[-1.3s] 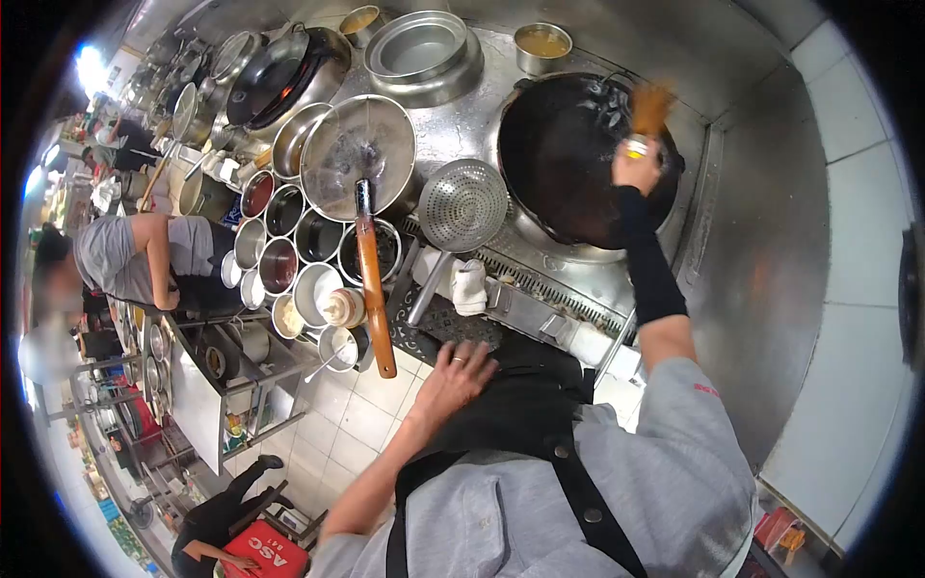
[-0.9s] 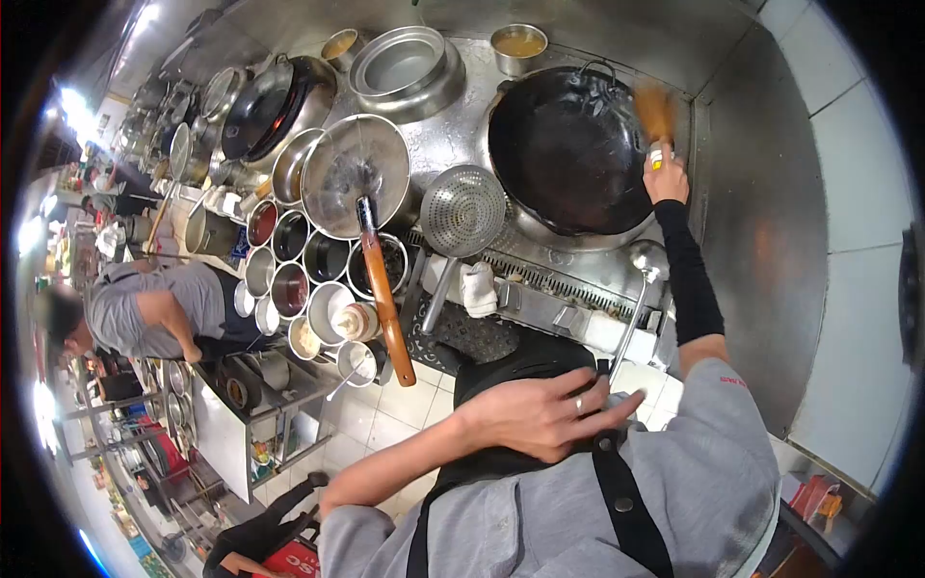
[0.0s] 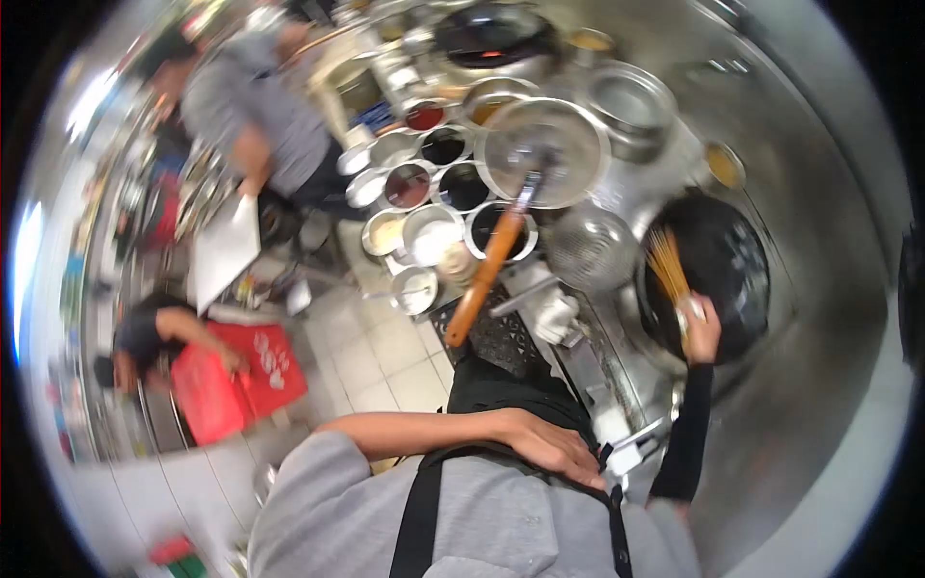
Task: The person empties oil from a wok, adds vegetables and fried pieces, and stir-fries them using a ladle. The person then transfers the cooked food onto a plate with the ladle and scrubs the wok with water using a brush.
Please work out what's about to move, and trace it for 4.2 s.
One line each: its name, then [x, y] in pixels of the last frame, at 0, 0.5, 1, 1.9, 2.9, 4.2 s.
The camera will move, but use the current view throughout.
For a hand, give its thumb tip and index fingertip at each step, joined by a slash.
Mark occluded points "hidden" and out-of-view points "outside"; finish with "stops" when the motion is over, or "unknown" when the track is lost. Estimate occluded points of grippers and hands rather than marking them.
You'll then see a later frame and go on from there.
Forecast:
bamboo wok brush: [672, 275] [746, 306] [764, 340] [733, 319] [730, 294] [717, 421]
left hand: [596, 482]/[595, 489] [600, 496]/[596, 494] [540, 397]/[542, 392] [561, 405]/[558, 398] [571, 428]/[576, 431] [511, 390]/[522, 390]
right hand: [688, 308]/[694, 299] [731, 319]/[746, 316] [740, 356]/[757, 352] [718, 330]/[738, 327] [704, 300]/[718, 304] [689, 426]/[695, 431]

